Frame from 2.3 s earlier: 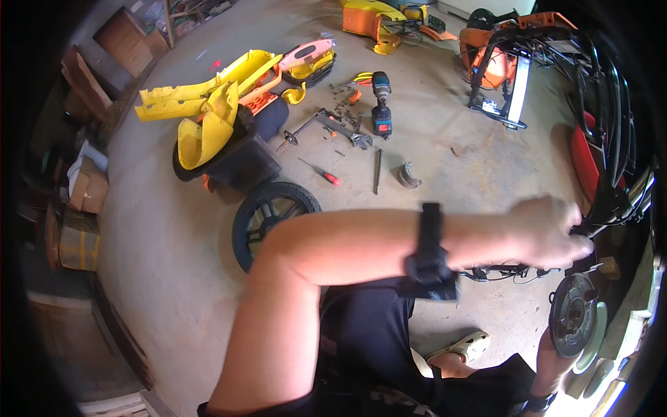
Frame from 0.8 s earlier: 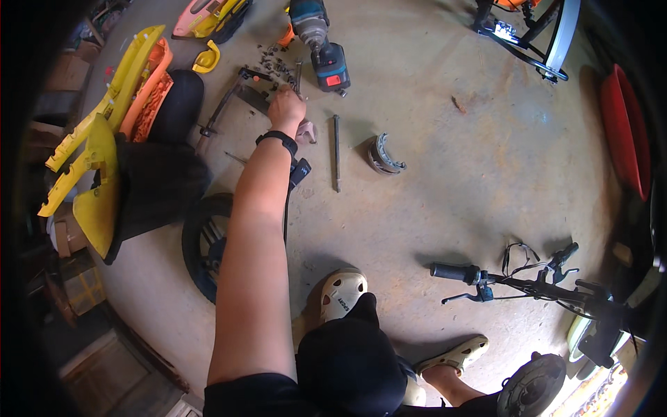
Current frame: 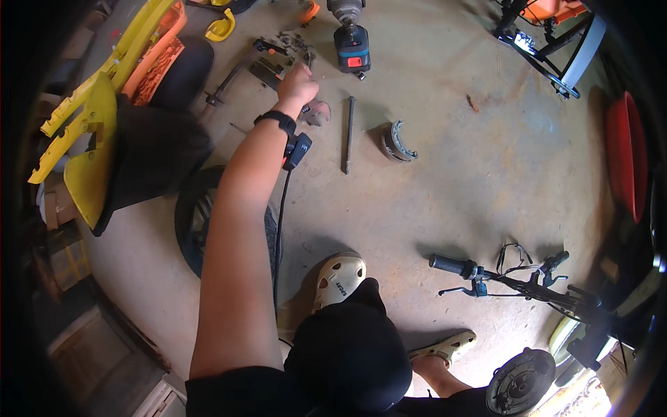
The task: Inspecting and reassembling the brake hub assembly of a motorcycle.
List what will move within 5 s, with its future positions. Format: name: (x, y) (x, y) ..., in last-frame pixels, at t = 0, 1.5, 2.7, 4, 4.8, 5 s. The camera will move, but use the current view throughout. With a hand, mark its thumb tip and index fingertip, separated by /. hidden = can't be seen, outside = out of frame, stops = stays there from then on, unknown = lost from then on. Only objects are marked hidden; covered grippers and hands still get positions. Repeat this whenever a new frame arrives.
round black drum brake backing plate: (520, 383) outside outside outside stops
silver open-ended wrench: (308, 65) hidden outside hidden outside outside
left hand: (313, 81)/(308, 73) outside/(537, 403) outside outside outside/(539, 394) outside/(554, 397)
right hand: (517, 354)/(539, 333) outside outside outside outside outside

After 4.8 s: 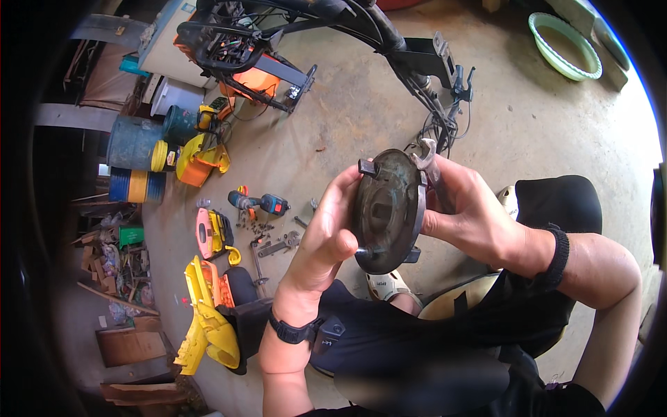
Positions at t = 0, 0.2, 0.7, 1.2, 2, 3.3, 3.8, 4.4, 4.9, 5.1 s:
round black drum brake backing plate: (389, 212) (385, 211) (386, 213) (389, 219) (311, 223) (312, 213) (331, 218) (342, 222) (338, 219) (339, 217)
silver open-ended wrench: (435, 182) (438, 178) (437, 177) (434, 193) (429, 179) (448, 159) (484, 147) (485, 156) (477, 170) (474, 176)
small dark clamp bolt: hidden hidden hidden hidden (351, 181) (354, 163) (376, 174) (391, 174) (382, 166) (383, 164)
left hand: (351, 242)/(362, 163) (362, 269)/(344, 152) (371, 293)/(337, 145) (411, 301)/(348, 156) (205, 271)/(335, 156) (229, 261)/(326, 150) (229, 247)/(358, 159) (224, 266)/(378, 163) (232, 275)/(370, 167) (217, 268)/(371, 163)
right hand: (400, 217)/(409, 195) (400, 217)/(404, 188) (400, 221)/(403, 189) (411, 228)/(423, 205) (425, 184)/(422, 209) (460, 143)/(437, 124) (491, 147)/(498, 95) (468, 163)/(468, 123) (453, 184)/(456, 168) (448, 198)/(454, 178)

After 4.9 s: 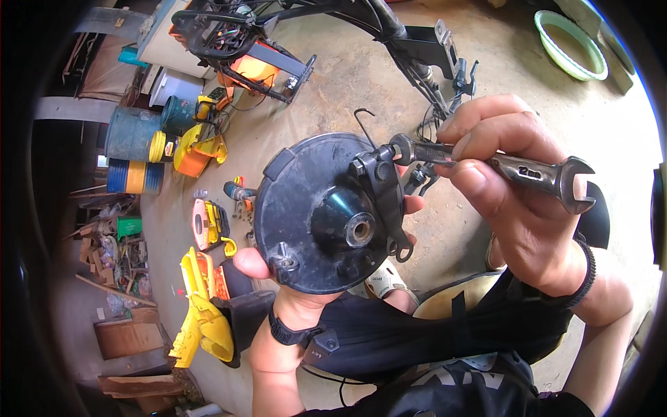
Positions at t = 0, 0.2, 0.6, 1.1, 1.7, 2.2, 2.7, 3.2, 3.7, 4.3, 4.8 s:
round black drum brake backing plate: (327, 214) (329, 212) (325, 210) (342, 206) (341, 215) (357, 219) (364, 220) (379, 233) (372, 225) (347, 236) (341, 239)
silver open-ended wrench: (482, 164) (478, 171) (469, 179) (462, 182) (461, 185) (467, 207) (479, 212) (491, 219) (516, 180) (443, 268) (439, 266)
small dark clamp bolt: (376, 157) (378, 155) (373, 152) (388, 153) (389, 158) (407, 171) (417, 174) (421, 177) (423, 179) (397, 178) (391, 181)
left hand: (213, 272)/(365, 159) (200, 264)/(365, 154) (221, 270)/(358, 154) (243, 281)/(378, 150) (307, 300)/(369, 183) (318, 287)/(382, 184) (317, 277)/(395, 188) (333, 300)/(403, 210) (311, 262)/(402, 184) (283, 297)/(392, 164) (292, 249)/(386, 168)
right hand: (454, 178)/(458, 161) (448, 193)/(455, 171) (455, 197)/(455, 180) (468, 214)/(457, 192) (485, 208)/(463, 203) (501, 238)/(490, 254) (498, 235)/(498, 248) (534, 198)/(528, 251) (577, 139)/(568, 217) (423, 315)/(454, 307) (421, 327)/(434, 311)

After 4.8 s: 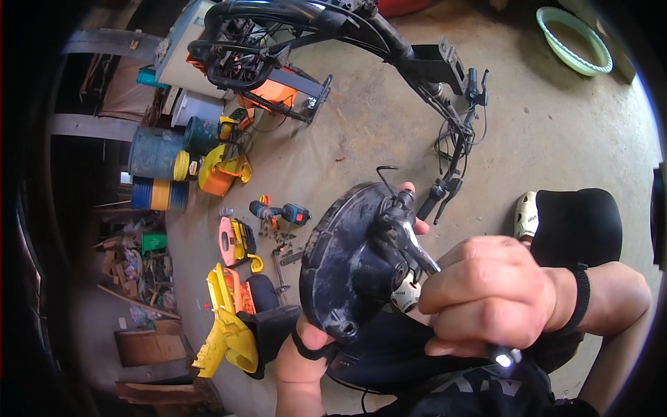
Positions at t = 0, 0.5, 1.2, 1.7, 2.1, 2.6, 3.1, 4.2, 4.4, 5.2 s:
round black drum brake backing plate: (355, 259) (377, 258) (366, 248) (362, 244) (364, 245) (367, 243) (367, 242) (362, 236) (362, 236) (370, 239)
silver open-ended wrench: (443, 281) (525, 243) (494, 227) (489, 235) (488, 238) (497, 233) (502, 233) (505, 237) (506, 225) (511, 212)
small dark clamp bolt: (399, 205) (428, 220) (426, 216) (425, 211) (425, 212) (426, 208) (424, 208) (417, 199) (419, 197) (429, 203)
left hand: (310, 269)/(398, 191) (312, 320)/(400, 205) (251, 267)/(413, 194) (243, 249)/(379, 183) (234, 260)/(384, 181) (264, 230)/(386, 194) (242, 256)/(385, 178) (240, 243)/(387, 182) (240, 244)/(406, 185) (247, 249)/(412, 193)
right hand: (427, 337)/(437, 322) (607, 214)/(532, 189) (457, 212)/(446, 203) (463, 214)/(442, 199) (465, 216)/(441, 199) (458, 215)/(441, 198) (465, 219)/(441, 191) (470, 207)/(426, 185) (467, 206)/(436, 180) (458, 212)/(446, 191)

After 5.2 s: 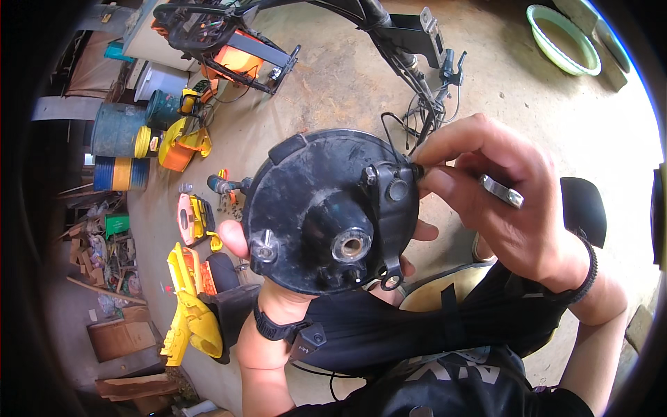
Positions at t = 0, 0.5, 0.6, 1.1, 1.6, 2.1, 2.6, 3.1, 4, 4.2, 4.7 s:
round black drum brake backing plate: (330, 212) (336, 215) (337, 216) (336, 214) (338, 212) (337, 209) (333, 207) (358, 208) (371, 219) (376, 219) (354, 203)
silver open-ended wrench: (497, 188) (503, 184) (501, 183) (499, 186) (496, 178) (497, 176) (500, 172) (499, 161) (485, 185) (485, 208) (545, 133)
small dark clamp bolt: (402, 172) (412, 176) (414, 179) (415, 176) (416, 173) (422, 168) (421, 165) (420, 170) (428, 180) (428, 186) (486, 107)
left hand: (190, 225)/(380, 162) (188, 243)/(386, 163) (191, 248)/(385, 164) (195, 234)/(383, 160) (201, 227)/(382, 158) (201, 222)/(382, 162) (201, 229)/(376, 160) (227, 216)/(391, 158) (288, 329)/(383, 140) (320, 268)/(385, 163) (249, 209)/(385, 140)
right hand: (436, 183)/(423, 159) (437, 178)/(421, 154) (434, 180)/(421, 155) (435, 186)/(428, 162) (438, 175)/(426, 157) (435, 167)/(429, 148) (445, 167)/(422, 150) (439, 152)/(434, 138) (431, 201)/(436, 160) (433, 204)/(422, 174) (488, 108)/(467, 98)

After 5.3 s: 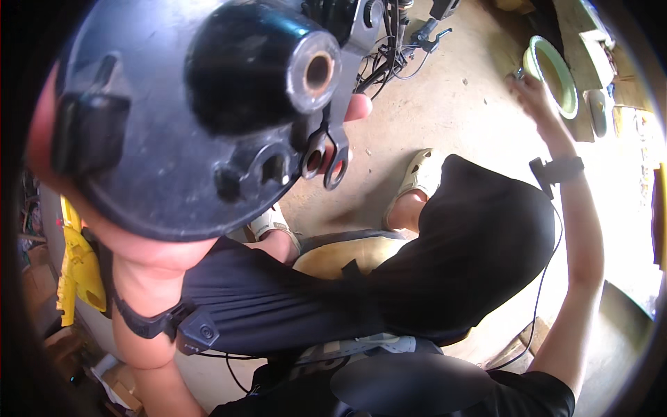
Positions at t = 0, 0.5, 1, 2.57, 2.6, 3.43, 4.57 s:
round black drum brake backing plate: (203, 99) (230, 118) (240, 107) hidden hidden (252, 185) (196, 93)
silver open-ended wrench: (519, 75) (402, 146) (381, 155) (627, 218) (627, 218) hidden hidden
right hand: (504, 78)/(504, 79) (401, 149)/(397, 143) (390, 155)/(383, 148) (564, 416)/(570, 396) outside/(560, 408) outside (292, 59)/(328, 26)

